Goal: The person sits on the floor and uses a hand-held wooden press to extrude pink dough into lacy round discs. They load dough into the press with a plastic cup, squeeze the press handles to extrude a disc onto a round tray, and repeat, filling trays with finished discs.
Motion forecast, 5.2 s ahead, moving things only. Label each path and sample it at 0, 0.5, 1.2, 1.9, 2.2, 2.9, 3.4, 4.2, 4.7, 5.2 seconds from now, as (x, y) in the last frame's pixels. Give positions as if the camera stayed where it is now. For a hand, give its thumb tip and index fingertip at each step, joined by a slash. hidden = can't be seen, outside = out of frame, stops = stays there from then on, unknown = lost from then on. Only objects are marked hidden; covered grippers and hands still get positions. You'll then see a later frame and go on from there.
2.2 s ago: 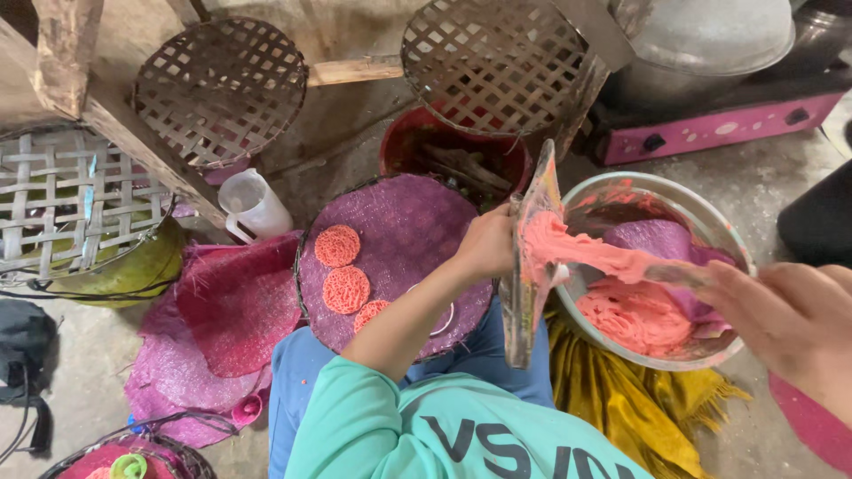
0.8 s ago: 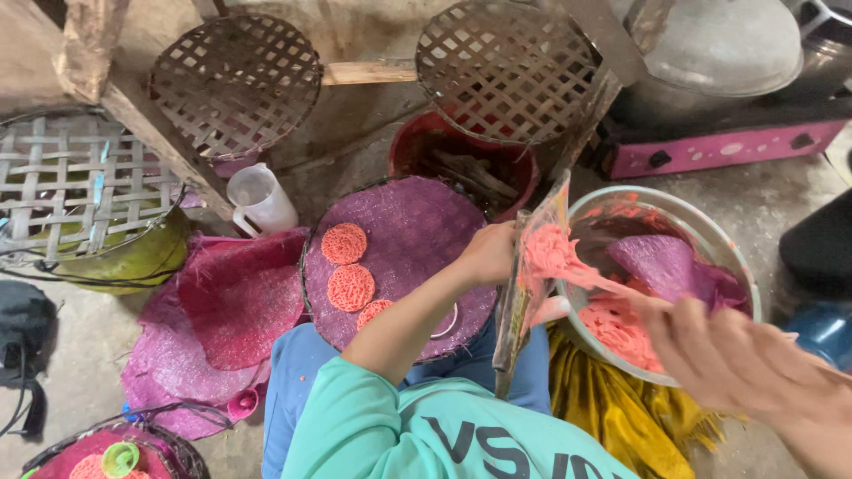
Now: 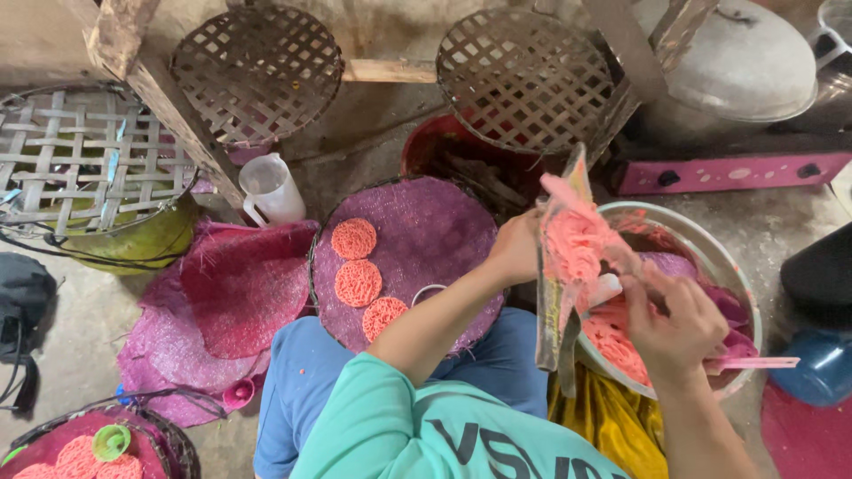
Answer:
wooden press half with dough barrel: (563, 255) (551, 255) (348, 167) (266, 222) (273, 236) (267, 246) (346, 254) (345, 243) (327, 248) (372, 244)
wooden press half with plunger: (570, 333) (557, 328) (437, 250) (300, 175) (252, 199) (375, 215) (383, 228) (371, 231) (354, 243) (399, 230)
dough-covered spreading knife: (626, 259) (616, 266) hidden hidden (496, 289) stops
left hand: (572, 249)/(562, 216) (556, 254)/(553, 226) (375, 203)/(383, 175) (287, 236)/(285, 203) (286, 252)/(284, 219) (188, 193)/(221, 82) (296, 147)/(328, 131) (280, 144)/(298, 146) (270, 161)/(294, 165) (281, 162)/(334, 154)
right hand: (634, 281)/(652, 274) (626, 286)/(645, 276) (549, 294)/(556, 273) (289, 252)/(303, 141) (268, 280)/(231, 196) (380, 237)/(337, 303) (414, 261)/(395, 285) (404, 273)/(407, 272) (377, 286)/(384, 272) (407, 264)/(408, 267)

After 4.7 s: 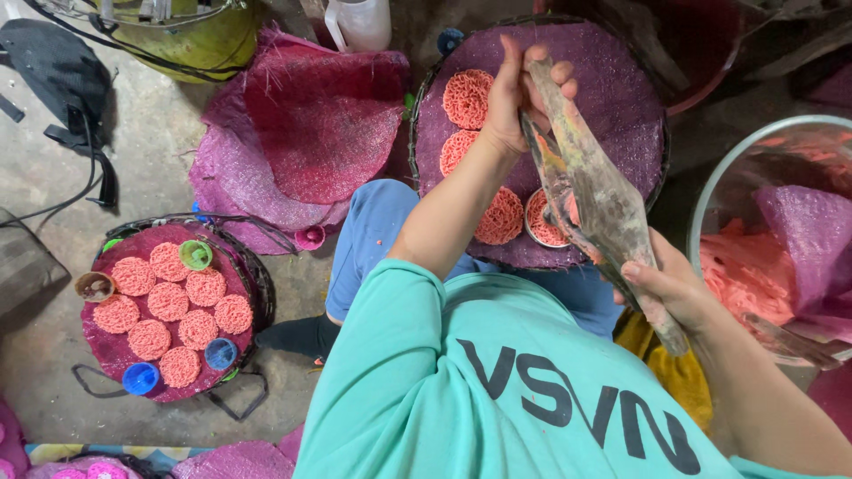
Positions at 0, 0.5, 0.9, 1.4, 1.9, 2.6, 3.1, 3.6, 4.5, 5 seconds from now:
wooden press half with dough barrel: (559, 193) (625, 203) (500, 122) (461, 224) (472, 228) (577, 82) (603, 93) (564, 53) (578, 86) (642, 37)
wooden press half with plunger: (606, 200) (684, 199) (541, 144) (387, 155) (388, 158) (651, 59) (650, 72) (608, 45) (612, 61) (694, 18)
white ring mold: (550, 218) (550, 218) (550, 218) (574, 217) (565, 143) (561, 135) (558, 127) stops
left hand: (505, 34)/(544, 52) (531, 43)/(609, 44) (544, 173)/(543, 138) (452, 168)/(437, 122) (448, 165)/(427, 111) (575, 123)/(583, 39) outside outside outside outside
right hand: (630, 271)/(613, 234) (712, 270)/(661, 245) (622, 194)/(610, 177) (631, 184)/(638, 186) (618, 112)/(625, 110) (700, 149)/(608, 153) (696, 114)/(645, 152) (649, 86)/(652, 139) (661, 116)/(657, 154) (739, 75)/(695, 114)

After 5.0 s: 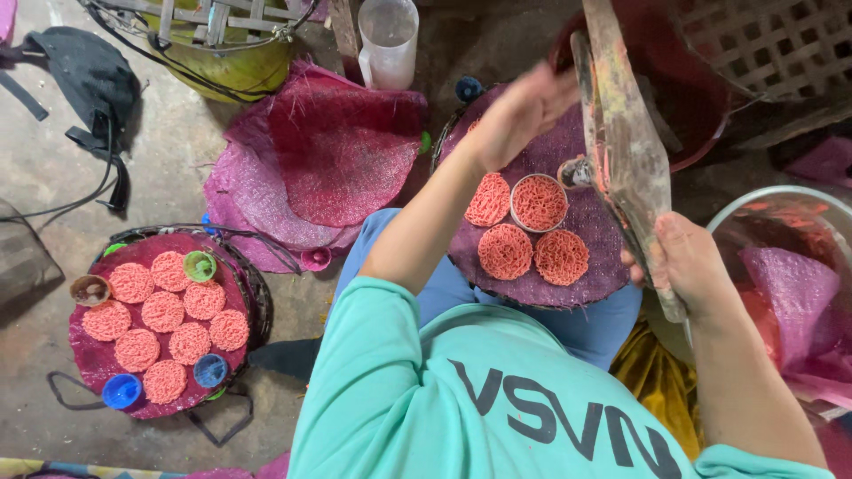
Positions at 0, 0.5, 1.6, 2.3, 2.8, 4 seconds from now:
wooden press half with dough barrel: (595, 166) (484, 247) (453, 287) (457, 295) (459, 307) (513, 332)
wooden press half with plunger: (635, 160) (444, 211) (402, 231) (408, 236) (408, 238) (467, 265)
white ring mold: (539, 202) (539, 202) (539, 202) (543, 210) (546, 203) (564, 275)
round tray with purple mat: (549, 190) (549, 190) (549, 190) (549, 190) (549, 190) (562, 209)
left hand: (559, 115)/(591, 80) (488, 215)/(477, 172) (452, 230)/(430, 184) (454, 232)/(437, 188) (450, 237)/(437, 194) (514, 271)/(510, 230)
right hand: (666, 213)/(635, 233) (568, 244)/(605, 195) (581, 203)/(588, 199) (580, 209)/(585, 210) (580, 203)/(587, 200) (684, 247)/(674, 244)

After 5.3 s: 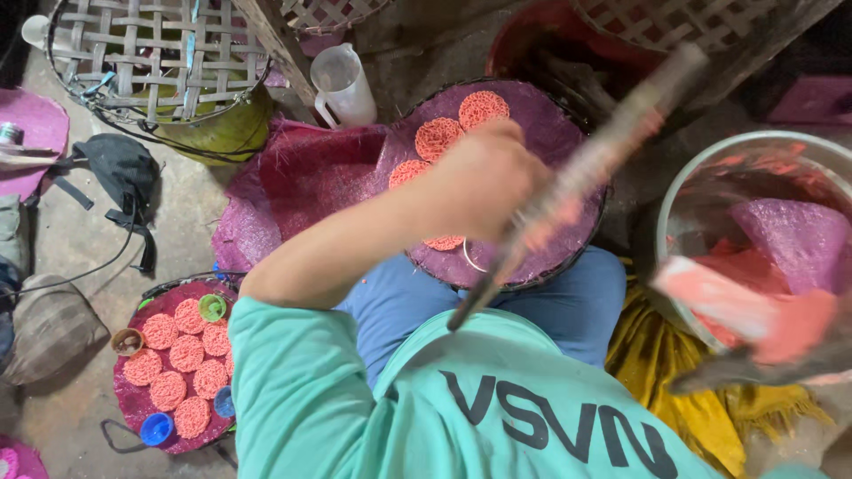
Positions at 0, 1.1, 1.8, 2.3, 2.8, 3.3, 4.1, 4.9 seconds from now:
wooden press half with dough barrel: (552, 206) (512, 185) (569, 184) (585, 159) (500, 195) (663, 222) (670, 242) (669, 248)
wooden press half with plunger: (772, 339) (693, 210) (705, 231) (691, 211) (624, 235) (667, 290) (622, 273) (612, 280)
dough-covered spreading knife: hidden hidden (798, 379) (751, 316) (720, 323) outside (789, 310) (762, 318)
left hand: (521, 226)/(533, 199) (565, 169)/(587, 135) (629, 217)/(613, 193) (636, 189)/(619, 158) (553, 216)/(548, 174) (677, 239)/(688, 181) (666, 250)/(676, 215) (672, 256)/(678, 222)
right hand: (732, 268)/(758, 239) (694, 276)/(716, 245) (815, 393)/(807, 403) (756, 327)/(752, 329) (726, 323)/(735, 337) outside outside (805, 345)/(806, 315)

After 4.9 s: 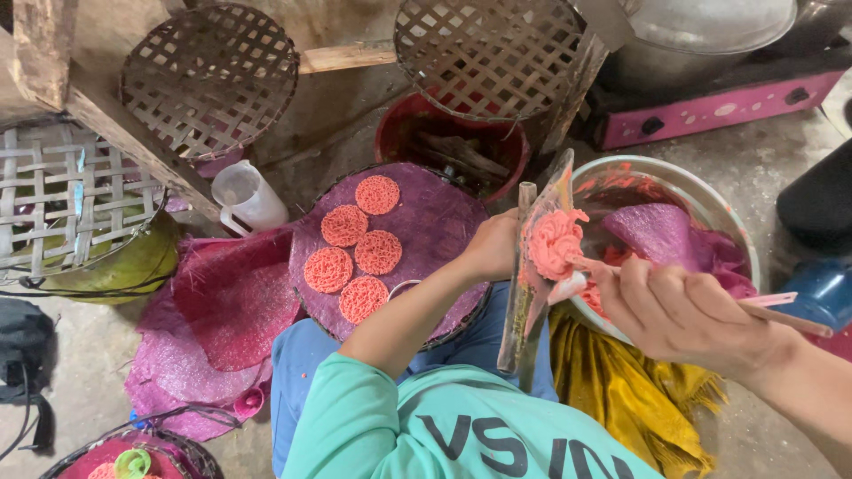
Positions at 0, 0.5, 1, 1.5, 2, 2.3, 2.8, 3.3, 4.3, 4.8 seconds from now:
wooden press half with dough barrel: (546, 246) (496, 218) (532, 236) (486, 199) (478, 186) (496, 199) (489, 202) (295, 180) (220, 268) (276, 259)
wooden press half with plunger: (514, 286) (519, 283) (505, 196) (521, 256) (520, 235) (530, 267) (520, 276) (406, 208) (310, 227) (289, 210)
dough-covered spreading knife: (606, 270) (641, 221) (622, 236) (651, 218) (627, 217) (565, 228) (555, 230) hidden hidden hidden
left hand: (548, 251)/(545, 225) (517, 231)/(517, 191) (534, 245)/(529, 217) (506, 211)/(494, 179) (499, 192)/(494, 152) (509, 202)/(496, 169) (492, 195)/(484, 176) (342, 145)/(333, 125) (248, 270)/(244, 226) (296, 271)/(286, 242)
right hand: (636, 279)/(623, 256) (681, 243)/(696, 228) (672, 258)/(678, 235) (681, 239)/(684, 220) (647, 234)/(653, 222) (579, 242)/(592, 231) (570, 240)/(580, 229) (649, 302)/(666, 295) (330, 242)/(297, 228) (323, 303)/(270, 217)

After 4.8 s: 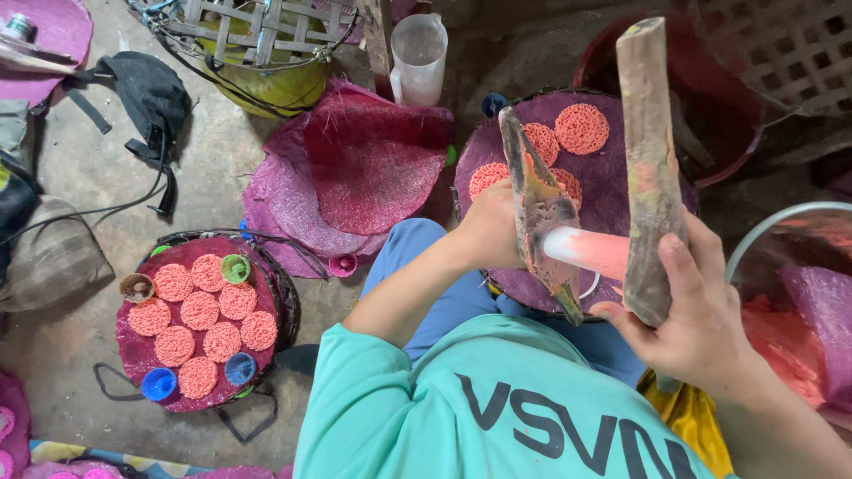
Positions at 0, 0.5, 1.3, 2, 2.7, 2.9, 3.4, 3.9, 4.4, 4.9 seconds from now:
wooden press half with dough barrel: (543, 226) (556, 239) (632, 294) (597, 247) (581, 259) (589, 261) (584, 221) (454, 274) (464, 283) (462, 284)
wooden press half with plunger: (652, 213) (624, 240) (726, 285) (651, 248) (627, 268) (637, 284) (635, 234) (403, 229) (418, 237) (416, 238)
white ring mold: (575, 273) (575, 273) (575, 273) (575, 273) (575, 273) (575, 273) (575, 273) (565, 283) (614, 240) (610, 241)
left hand: (557, 250)/(569, 217) (571, 265)/(576, 226) (644, 163)/(675, 103) (541, 92)/(589, 91) (536, 117)/(573, 131) (548, 127)/(586, 140) (595, 253)/(602, 208) (477, 231)/(467, 199) (484, 238)/(473, 202) (480, 240)/(468, 203)
right hand: (599, 313)/(674, 234) (631, 330)/(657, 217) (777, 369)/(660, 331) (688, 321)/(647, 298) (656, 348)/(640, 313) (660, 355)/(645, 325) (704, 337)/(636, 268) (609, 281)/(615, 285) (652, 248)/(660, 247) (710, 233)/(742, 226)

